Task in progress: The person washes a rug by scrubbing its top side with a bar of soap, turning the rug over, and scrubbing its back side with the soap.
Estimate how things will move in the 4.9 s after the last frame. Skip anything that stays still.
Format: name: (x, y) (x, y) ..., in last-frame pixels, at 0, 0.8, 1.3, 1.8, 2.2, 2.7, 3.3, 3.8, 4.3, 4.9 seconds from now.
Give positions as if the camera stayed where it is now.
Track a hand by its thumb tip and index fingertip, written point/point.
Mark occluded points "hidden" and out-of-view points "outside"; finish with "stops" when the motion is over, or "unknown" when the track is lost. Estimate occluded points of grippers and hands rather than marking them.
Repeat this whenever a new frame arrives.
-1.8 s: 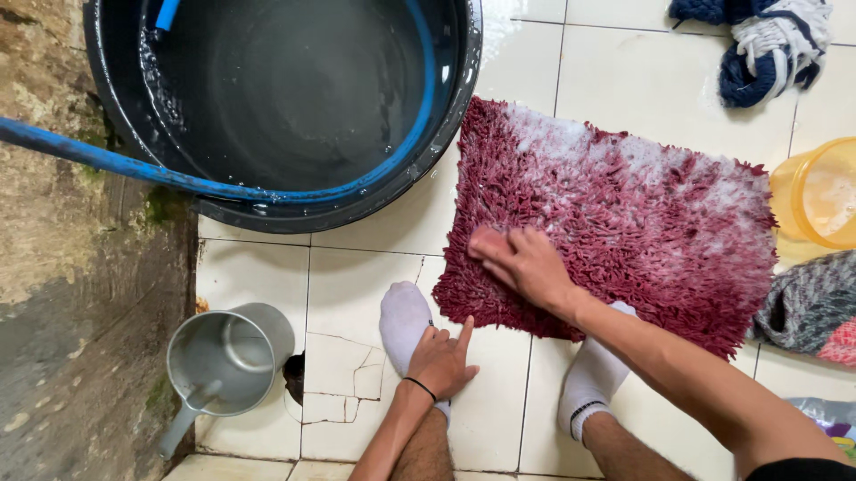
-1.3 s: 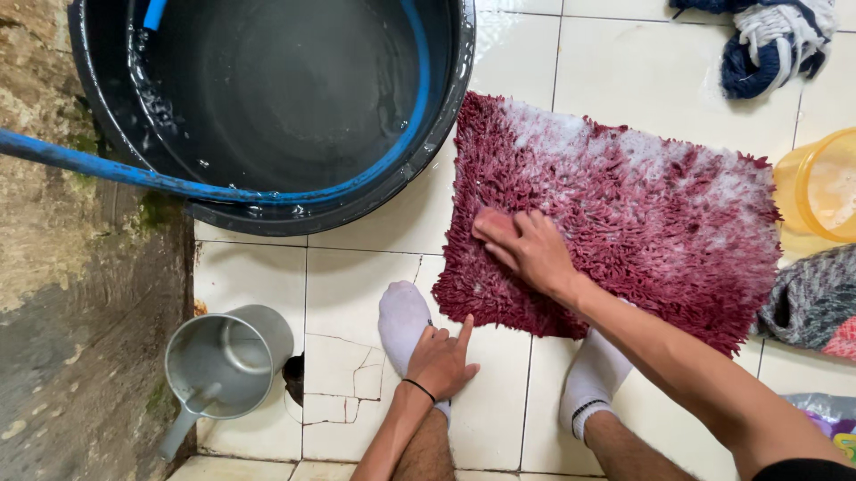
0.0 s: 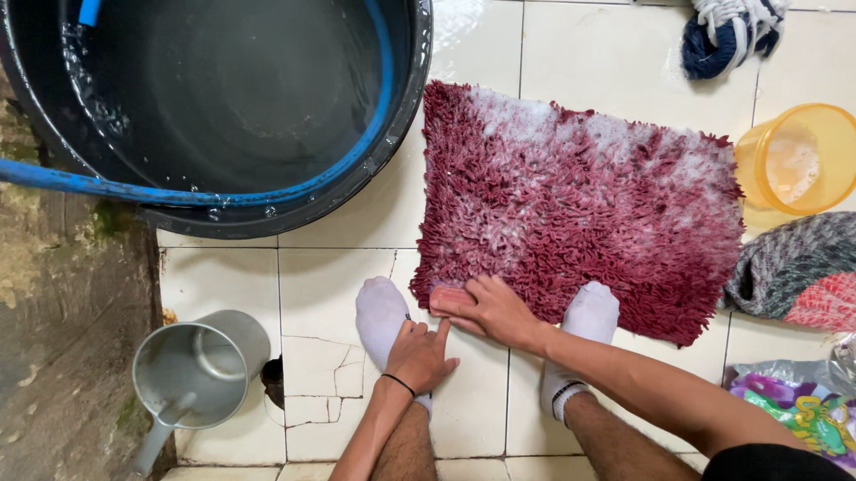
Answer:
pink bar of soap: (452, 301) (508, 263) (478, 299) (450, 297) (435, 300) (439, 266) (430, 295) (448, 218) (439, 250) (445, 187)
left hand: (458, 362)/(444, 318) (454, 340)/(452, 320) (452, 343)/(459, 317) (454, 348)/(460, 327) (456, 351)/(454, 334) (453, 343)/(445, 310) (453, 350)/(440, 325) (453, 336)/(445, 300) (458, 343)/(453, 291) (461, 343)/(456, 290)
right hand: (454, 321)/(433, 302) (505, 285)/(492, 264) (480, 321)/(464, 301) (455, 315)/(436, 296) (441, 314)/(421, 299) (441, 290)/(424, 267) (436, 309)/(413, 292) (447, 243)/(433, 214) (442, 266)/(423, 242) (443, 218)/(424, 195)

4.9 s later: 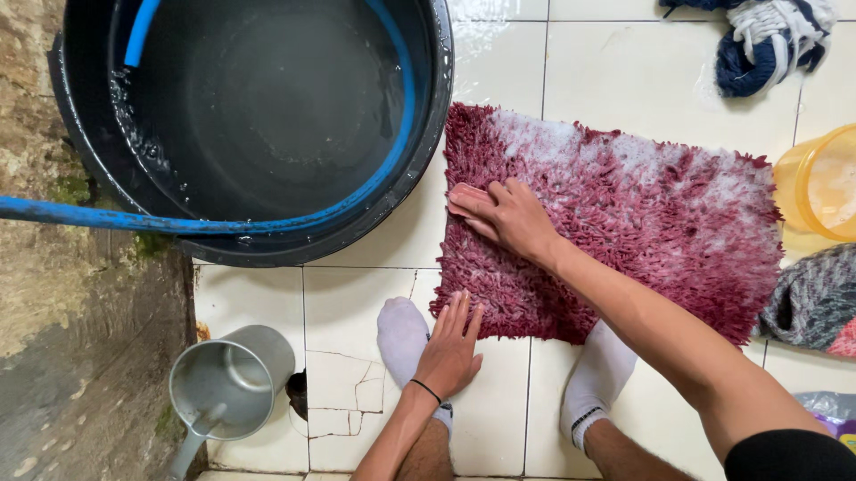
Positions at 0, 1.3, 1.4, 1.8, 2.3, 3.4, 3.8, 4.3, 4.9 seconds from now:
pink bar of soap: (471, 200) (460, 267) (461, 309) (464, 291) (487, 264) (484, 341) (526, 296) (567, 238) (518, 275)
left hand: (482, 355)/(478, 302) (455, 319)/(435, 284) (449, 319)/(437, 278) (459, 327)/(443, 283) (460, 327)/(446, 275) (455, 321)/(445, 273) (455, 319)/(446, 276) (453, 319)/(445, 276) (463, 329)/(442, 275)
right hand: (467, 232)/(449, 208) (462, 292)/(445, 262) (465, 328)/(440, 308) (467, 318)/(450, 292) (491, 287)/(473, 268) (494, 356)/(471, 339) (528, 319)/(513, 298) (551, 277)/(540, 255) (520, 294)/(508, 272)

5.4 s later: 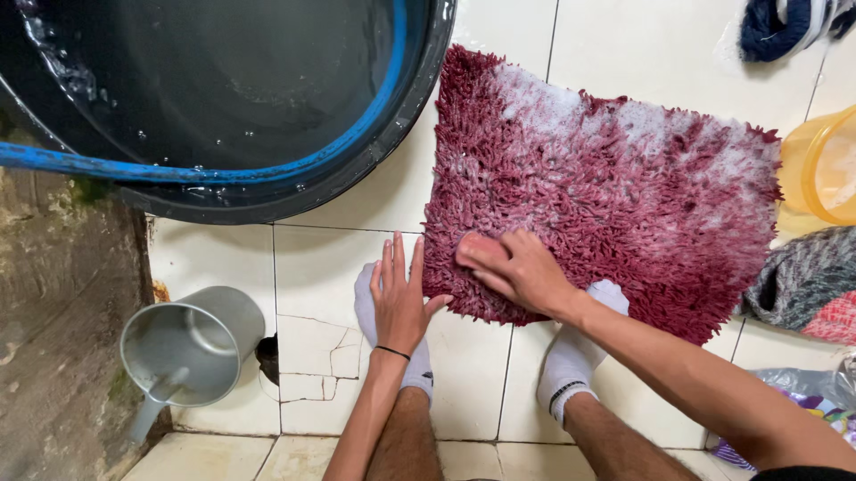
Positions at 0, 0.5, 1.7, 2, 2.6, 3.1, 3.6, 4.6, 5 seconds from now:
pink bar of soap: (481, 251) (448, 266) (446, 243) (444, 194) (435, 213) (433, 157) (466, 89) (447, 161) (468, 98)
left hand: (451, 300)/(418, 240) (452, 302)/(402, 240) (461, 299)/(454, 276) (462, 301)/(455, 274) (460, 302)/(456, 270) (458, 303)/(454, 273) (457, 305)/(454, 279) (456, 283)/(455, 245) (455, 285)/(456, 246)
right hand: (484, 274)/(468, 247) (453, 282)/(434, 263) (457, 263)/(433, 240) (447, 215)/(440, 189) (442, 224)/(429, 202) (434, 184)/(427, 162) (453, 108)/(460, 81) (445, 190)/(433, 164) (456, 119)/(459, 92)

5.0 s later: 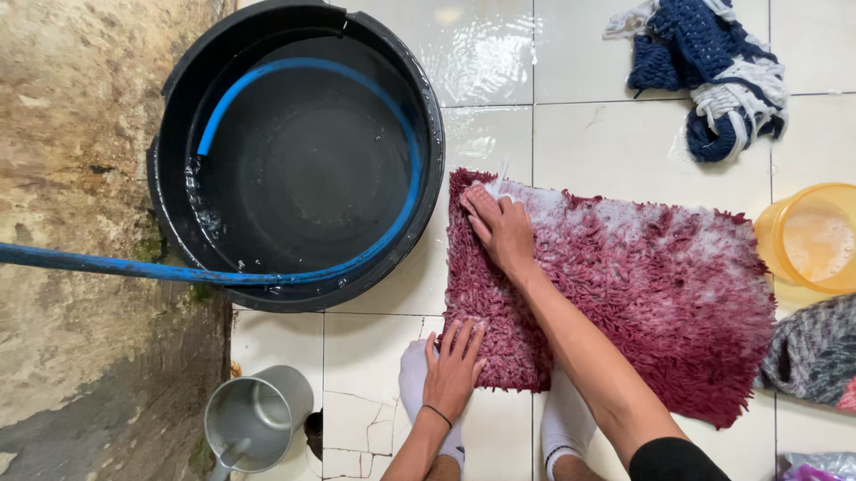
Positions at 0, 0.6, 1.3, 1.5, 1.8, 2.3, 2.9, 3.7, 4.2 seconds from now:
pink bar of soap: (481, 204) (491, 292) (514, 312) (481, 308) (486, 258) (473, 279) (486, 282) (513, 285) (493, 287)
maroon shaggy rug: (606, 291) (621, 299) (621, 299) (620, 296) (620, 300) (616, 300) (611, 298) (619, 296) (620, 294)
left hand: (483, 362)/(481, 326) (511, 361)/(491, 319) (509, 370)/(498, 327) (506, 369)/(495, 334) (504, 369)/(496, 324) (499, 367)/(494, 322) (513, 365)/(495, 331) (499, 352)/(508, 318) (499, 354)/(502, 321)
right hand: (474, 221)/(474, 200) (495, 315)/(481, 293) (510, 331)/(500, 305) (485, 325)/(472, 303) (487, 276)/(480, 252) (475, 293)/(461, 272) (485, 303)/(474, 280) (514, 302)/(501, 280) (497, 308)/(475, 287)

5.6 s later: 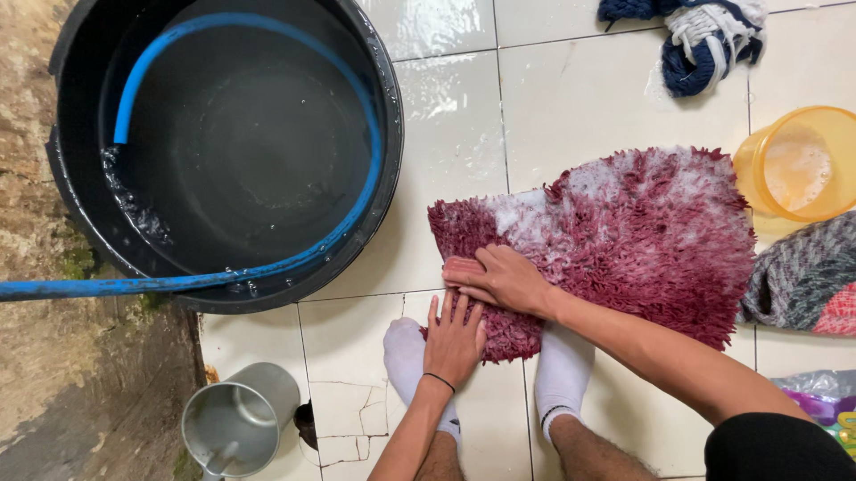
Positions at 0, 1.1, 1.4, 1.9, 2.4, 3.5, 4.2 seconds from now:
pink bar of soap: (464, 270) (451, 259) (444, 212) (461, 221) (461, 243) (554, 262) (587, 247)
maroon shaggy rug: (599, 254) (594, 255) (596, 257) (593, 256) (599, 257) (577, 256) (570, 254)
left hand: (482, 327)/(478, 302) (479, 326)/(478, 295) (480, 325)/(479, 292) (478, 325)/(476, 291) (482, 321)/(479, 289) (487, 294)/(469, 258) (497, 312)/(451, 251)
right hand: (464, 292)/(446, 276) (453, 284)/(434, 270) (442, 221)/(433, 199) (459, 234)/(449, 212) (462, 255)/(449, 236) (548, 277)/(546, 252) (570, 264)/(564, 243)

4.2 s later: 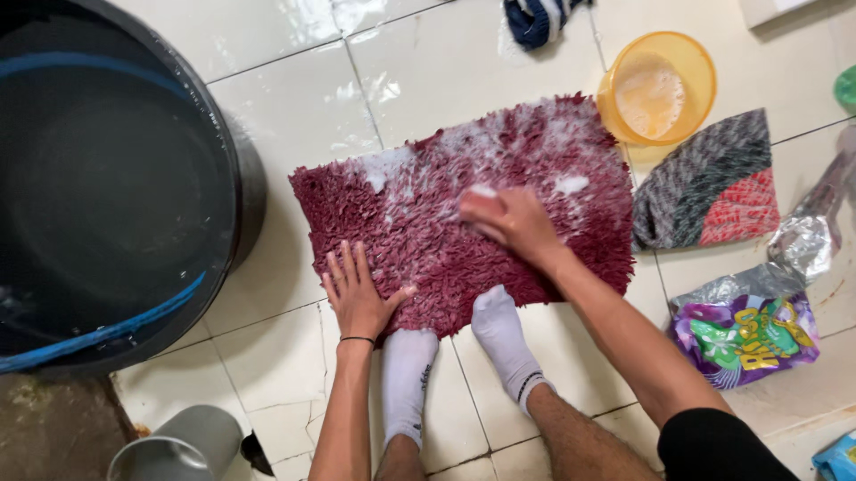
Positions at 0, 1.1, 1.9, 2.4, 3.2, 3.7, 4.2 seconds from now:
pink bar of soap: (481, 206) (544, 200) (517, 272) (511, 248) (430, 278) (502, 138) (487, 155)
left hand: (415, 291)/(354, 244) (428, 310)/(372, 251) (432, 305)/(373, 249) (431, 307)/(371, 251) stops
right hand: (471, 226)/(458, 208) (526, 216)/(528, 192) (508, 292)/(506, 272) (498, 267)/(497, 242) (436, 293)/(418, 276) (479, 161)/(487, 140) (483, 179)/(472, 167)

